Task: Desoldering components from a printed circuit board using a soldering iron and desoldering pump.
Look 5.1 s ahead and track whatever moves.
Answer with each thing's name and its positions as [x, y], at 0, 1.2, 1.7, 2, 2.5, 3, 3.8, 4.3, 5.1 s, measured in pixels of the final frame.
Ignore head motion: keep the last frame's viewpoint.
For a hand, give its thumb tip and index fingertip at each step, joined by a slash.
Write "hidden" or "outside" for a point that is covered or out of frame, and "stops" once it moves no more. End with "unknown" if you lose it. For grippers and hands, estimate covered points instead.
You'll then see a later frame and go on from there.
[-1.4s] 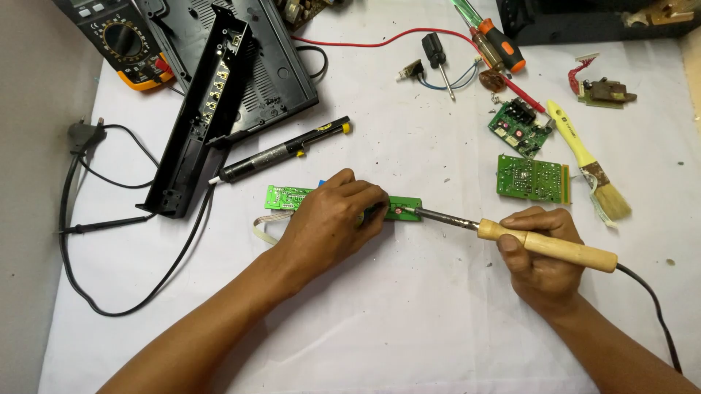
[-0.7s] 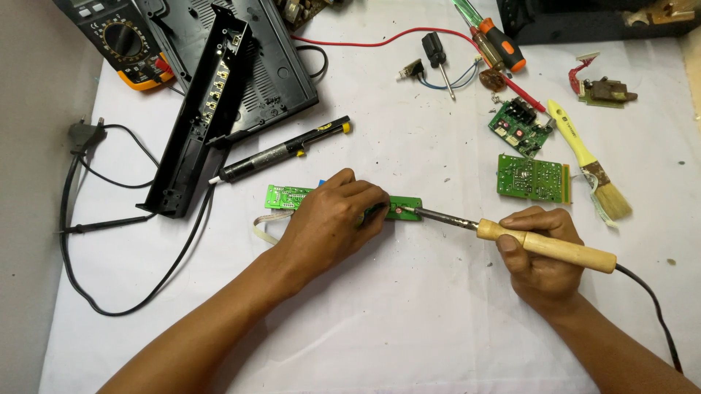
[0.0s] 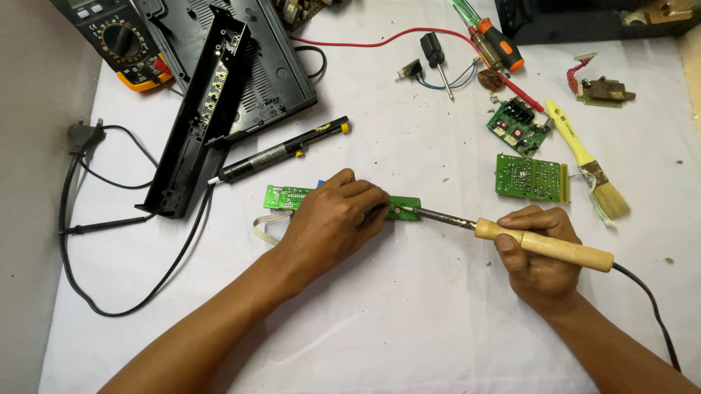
wooden-handled soldering iron: [506, 235] [515, 232] [522, 226] [524, 227] [528, 222] [528, 221] [531, 210] [521, 205] [521, 215]
blue and yellow solder wire spool: hidden hidden [367, 215] [366, 215] [329, 196] [318, 194] [319, 191] [330, 197] hidden
left hand: [383, 204]/[379, 208] [382, 204]/[378, 209] [380, 208]/[375, 211] [383, 208]/[379, 210] [367, 186]/[366, 191] [344, 189]/[346, 198] [354, 177]/[342, 190] [350, 191]/[354, 190] [357, 218]/[363, 215]
right hand: [501, 234]/[513, 225] [513, 232]/[522, 221] [524, 223]/[534, 218] [525, 222]/[536, 216] [532, 218]/[541, 214] [533, 217]/[542, 213] [543, 207]/[549, 204] [530, 207]/[537, 202] [534, 215]/[535, 213]

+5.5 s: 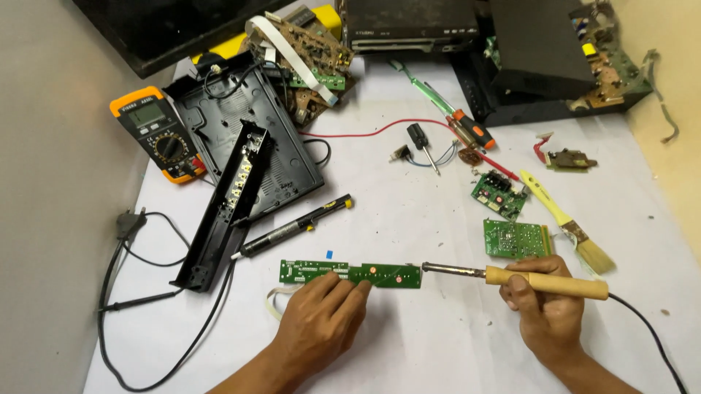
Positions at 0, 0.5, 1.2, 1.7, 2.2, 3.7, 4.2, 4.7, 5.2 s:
wooden-handled soldering iron: [508, 278] [506, 291] [516, 276] [513, 278] [506, 286] [493, 290] stops
long green circuit board with ribbon cable: [350, 275] [353, 267] [351, 268] [355, 261] stops
left hand: [364, 291]/[365, 286] [361, 277]/[356, 283] [353, 287]/[361, 277] [369, 270]/[373, 260] [367, 273]/[368, 271] stops
right hand: [516, 278]/[518, 274] [505, 291]/[514, 283] [524, 276]/[530, 271] [514, 279]/[523, 272] [506, 287]/[518, 277] [485, 296]/[499, 284] stops

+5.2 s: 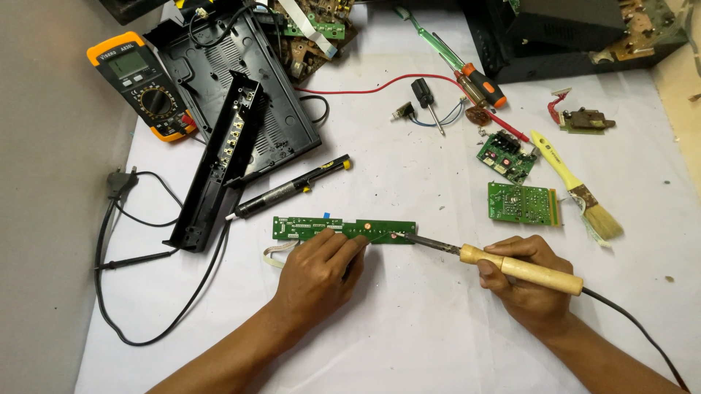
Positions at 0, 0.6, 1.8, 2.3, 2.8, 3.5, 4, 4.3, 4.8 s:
wooden-handled soldering iron: [490, 260] [490, 260] [493, 254] [507, 227] [501, 231] [509, 236] [506, 243] [501, 245] [492, 247]
left hand: [359, 246]/[363, 241] [360, 245]/[365, 241] [353, 240]/[355, 236] [361, 239]/[366, 229] [361, 236]/[365, 229] [357, 239]/[364, 236] [358, 239]/[364, 234] [364, 235]/[367, 226] [362, 238]/[364, 227]
right hand: [483, 267]/[498, 253] [482, 264]/[498, 253] [488, 258]/[498, 250] [520, 220]/[522, 227] [508, 225]/[511, 225] [525, 229]/[531, 231] [518, 237]/[527, 237] [511, 240]/[521, 240] [493, 242]/[505, 241]

